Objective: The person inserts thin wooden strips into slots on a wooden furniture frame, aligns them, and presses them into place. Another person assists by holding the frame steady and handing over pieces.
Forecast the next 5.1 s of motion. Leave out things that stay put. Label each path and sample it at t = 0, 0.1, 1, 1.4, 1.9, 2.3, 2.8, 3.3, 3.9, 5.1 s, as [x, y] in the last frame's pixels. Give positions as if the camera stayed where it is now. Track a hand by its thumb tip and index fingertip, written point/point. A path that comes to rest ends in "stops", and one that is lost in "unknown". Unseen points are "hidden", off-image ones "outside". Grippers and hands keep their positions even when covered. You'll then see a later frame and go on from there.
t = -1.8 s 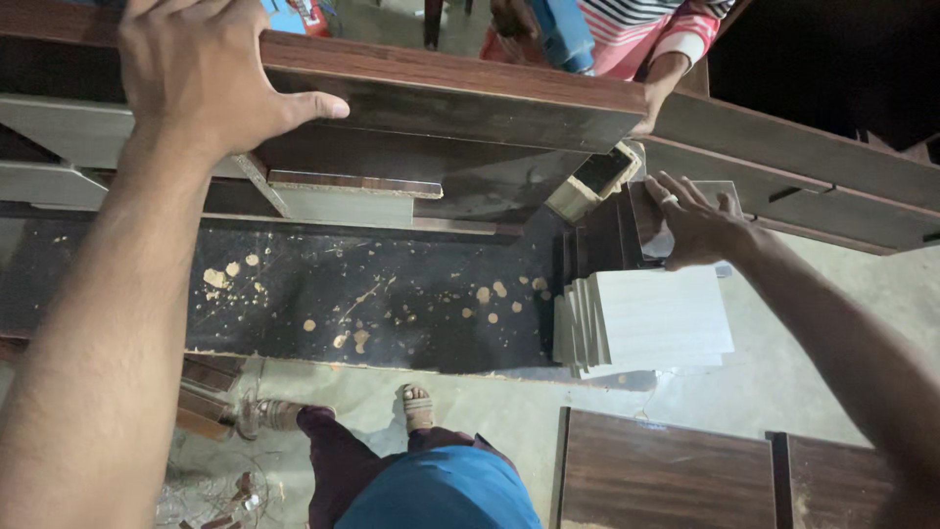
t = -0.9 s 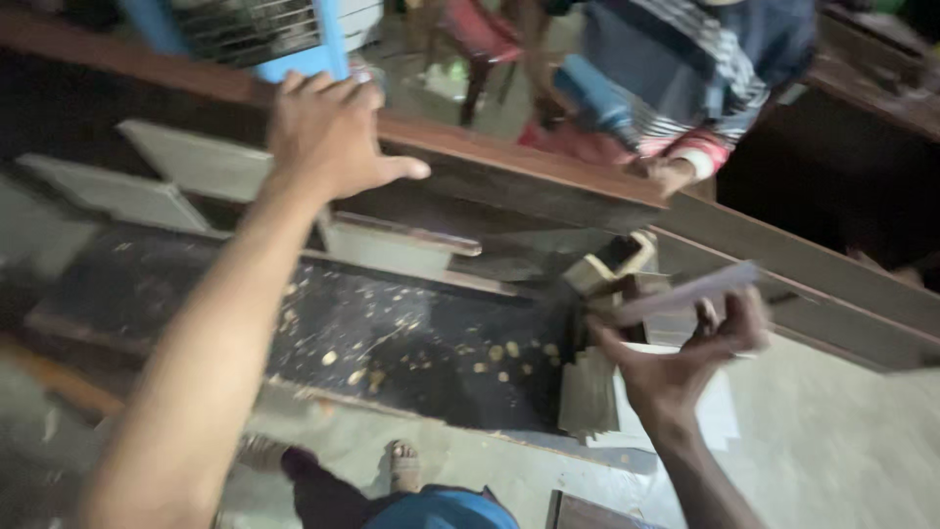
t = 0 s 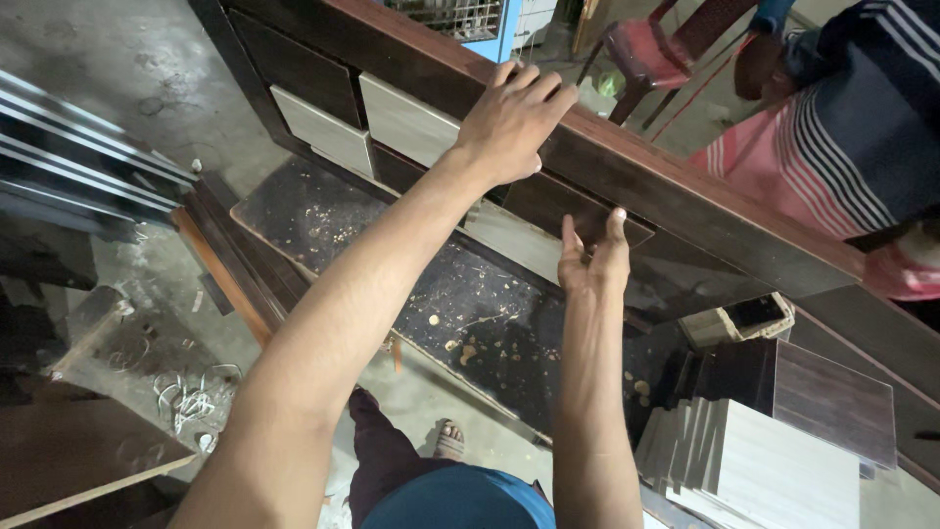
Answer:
dark brown laminate panel: [573, 213] [565, 209] [565, 175] [541, 178] [543, 163] [552, 169] [575, 176] [567, 177] [536, 176] [527, 172]
left hand: [532, 153]/[572, 90] [530, 154]/[570, 93] [527, 127]/[524, 42] [583, 175]/[505, 182] [572, 189]/[529, 169] [572, 196]/[535, 175] [559, 196]/[529, 181] [561, 203]/[535, 189] [555, 196]/[525, 187] [519, 187]/[520, 176]
right hand: [623, 212]/[601, 211] [613, 204]/[584, 205] [637, 199]/[681, 107] [644, 209]/[690, 139] [516, 194]/[491, 183] [502, 188]/[496, 174] [504, 209]/[514, 187] [486, 179]/[491, 158] [526, 141]/[496, 147] [489, 161]/[473, 185]

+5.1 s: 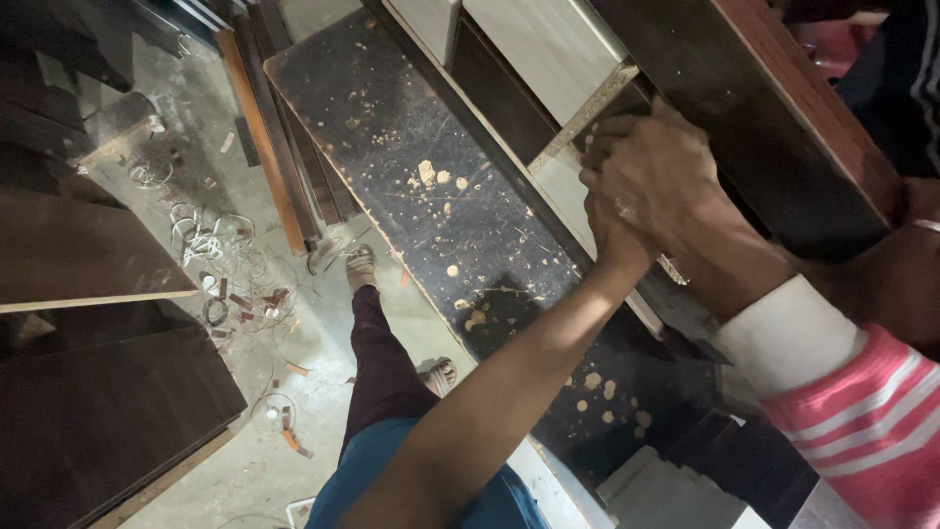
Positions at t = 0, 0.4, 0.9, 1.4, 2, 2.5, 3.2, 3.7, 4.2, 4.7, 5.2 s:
dark brown laminate panel: [661, 162] [656, 159] [657, 161] [661, 156] [673, 173] [681, 185] [681, 185] [682, 188] [677, 184] [673, 180] [643, 152]
left hand: [636, 173]/[641, 157] [637, 175]/[644, 157] [713, 154]/[591, 146] [715, 156]/[596, 145] [709, 163]/[598, 146] [710, 169]/[604, 149] [707, 169]/[601, 148] [706, 172]/[603, 147] [702, 165]/[598, 149] [700, 164]/[599, 148] [620, 152]/[585, 150]
right hand: [620, 127]/[582, 147] [599, 180]/[619, 163] [766, 242]/[890, 188] [768, 239]/[894, 205] [779, 243]/[905, 231] [776, 247]/outside [776, 253]/outside [779, 254]/outside [773, 248]/[935, 196] [775, 251]/[932, 194] [702, 211]/[701, 188]

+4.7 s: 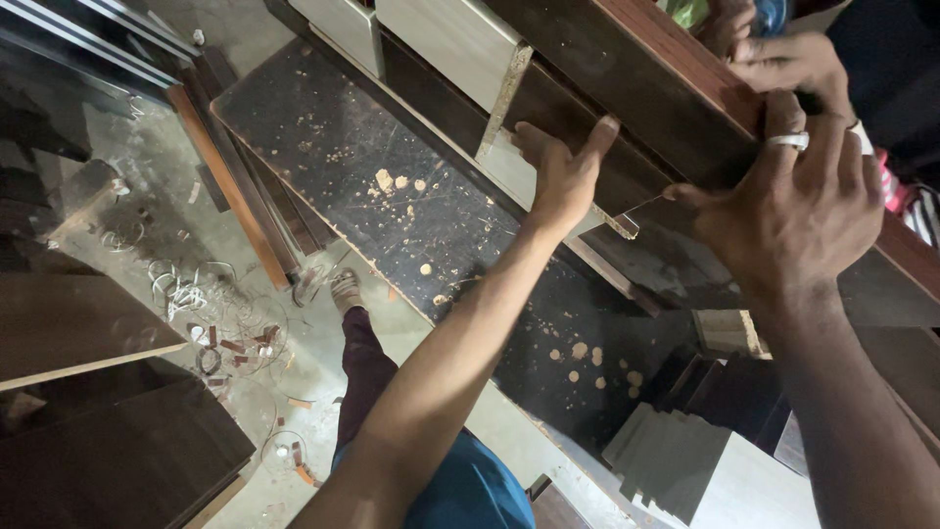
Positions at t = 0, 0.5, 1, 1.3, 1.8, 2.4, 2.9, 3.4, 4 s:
dark brown laminate panel: [585, 141] [558, 122] [543, 93] [543, 83] [549, 97] [565, 91] [549, 92] [555, 91] [585, 148]
left hand: [609, 122]/[524, 128] [542, 127]/[517, 133] [582, 147]/[562, 122] [579, 151]/[550, 129] [504, 148]/[534, 126] [521, 135]/[534, 118] [528, 139]/[523, 124] [541, 146]/[527, 122] [591, 131]/[524, 136]
right hand: [683, 186]/[784, 102] [612, 163]/[605, 141] [495, 168]/[494, 156] [495, 144]/[498, 133] [498, 140]/[449, 113] [520, 119]/[486, 110] [485, 125]/[422, 114] [510, 123]/[478, 111] [664, 182]/[779, 118]

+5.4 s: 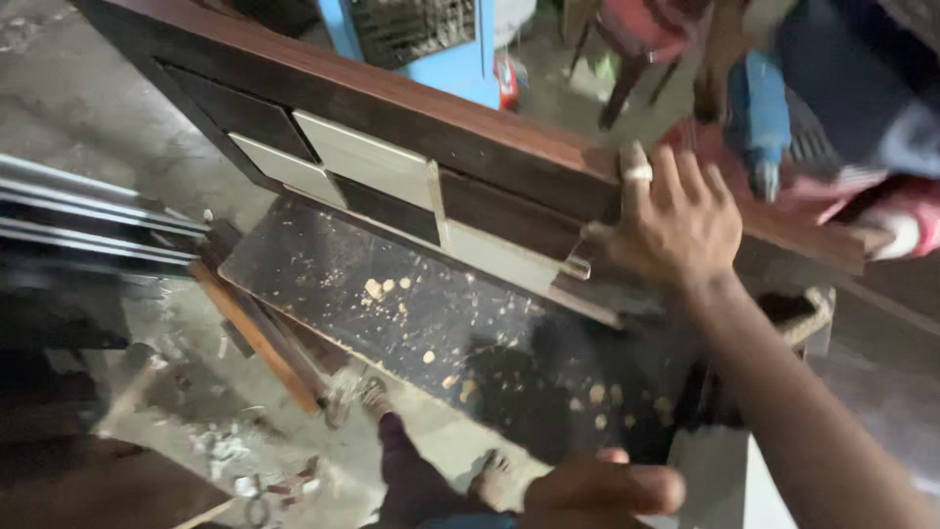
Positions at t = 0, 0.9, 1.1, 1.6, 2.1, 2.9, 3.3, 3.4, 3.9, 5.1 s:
dark brown laminate panel: [511, 213] [501, 215] [499, 216] [488, 209] [503, 212] [495, 209] [496, 208] [494, 206] [494, 206] [512, 210]
left hand: [694, 526]/[658, 376] [585, 330]/[543, 273] [515, 221]/[502, 227] [510, 190]/[517, 205] [515, 192]/[508, 210] [511, 196]/[501, 213] [504, 203]/[509, 223] [505, 202]/[503, 226] [509, 198]/[512, 217] [417, 186]/[389, 167]
right hand: [585, 238]/[631, 142] [584, 235]/[625, 152] [585, 232]/[626, 153] [572, 224]/[629, 164] [594, 216]/[627, 162] [603, 225]/[640, 175] [615, 226]/[646, 179] [614, 226]/[641, 179] [600, 227]/[626, 162] [598, 226]/[645, 172]

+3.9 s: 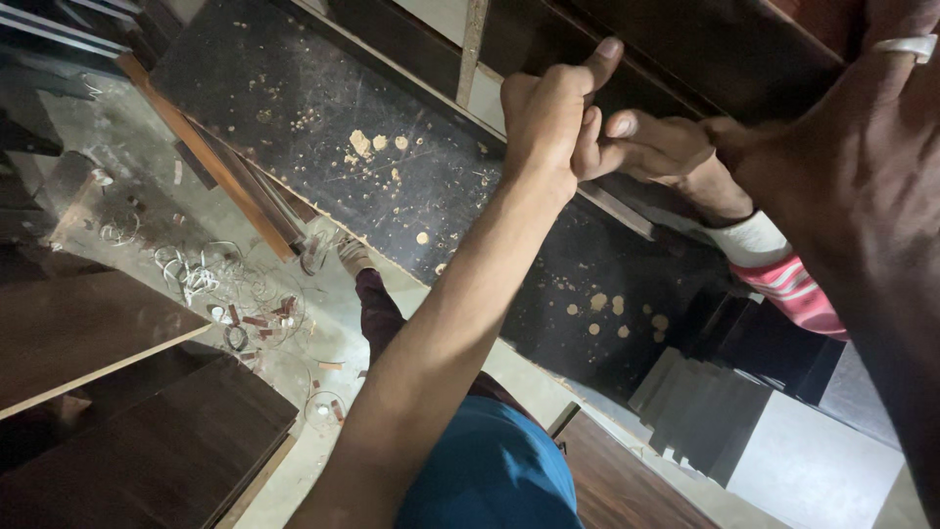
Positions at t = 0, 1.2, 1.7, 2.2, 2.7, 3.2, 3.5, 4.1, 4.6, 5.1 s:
short wooden spacer strip: [472, 47] [472, 47] [472, 47] [472, 47] [472, 47] [472, 47] [472, 47] [446, 75] [424, 97] [513, 217]
short wooden spacer strip: [629, 169] [629, 169] [629, 169] [547, 170] [500, 196] [468, 312] [545, 232] [567, 228] stops
left hand: [599, 53]/[601, 85] [467, 5]/outside outside outside outside outside outside outside outside outside
right hand: [728, 123]/[852, 15] [715, 121]/[832, 44] [691, 194]/[706, 212] [613, 238]/[581, 246] [506, 279]/[486, 292] [508, 368]/[495, 383] [577, 273]/[597, 276] [485, 30]/[496, 30] [431, 113]/[455, 111] [553, 295]/[566, 284]

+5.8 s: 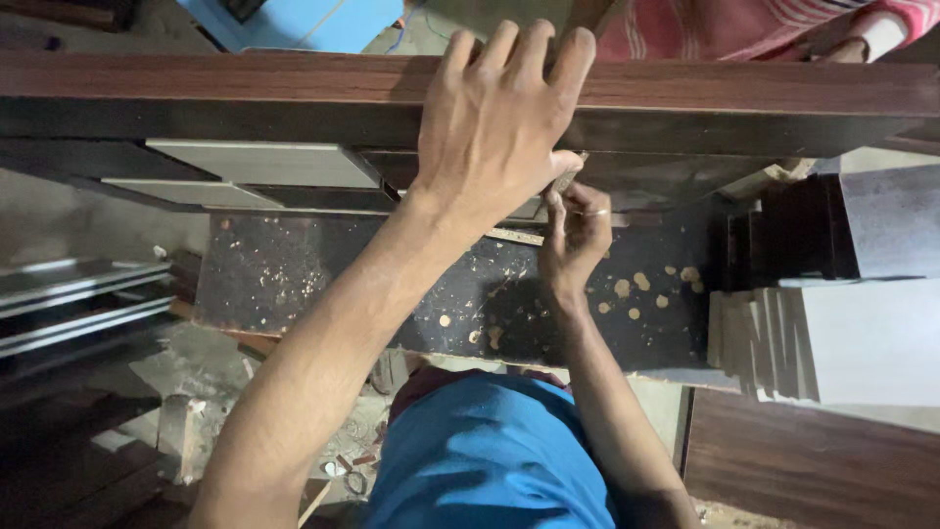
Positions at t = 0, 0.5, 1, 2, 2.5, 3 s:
short wooden spacer strip: [566, 176] [564, 192] [553, 194] hidden hidden hidden
short wooden spacer strip: [514, 235] [514, 235] [514, 235] [514, 235] [519, 234] [562, 245]
long thin wooden strip: [521, 222] [521, 222] [549, 220] [445, 275] stops
left hand: [573, 161]/[573, 35] [569, 151]/[550, 38] [562, 152]/[545, 23] unknown
right hand: [553, 192]/[564, 187] [577, 208]/[575, 213] [594, 224]/[618, 219] [619, 331]/[628, 318] [555, 247]/[561, 233] [608, 256]/[617, 251]

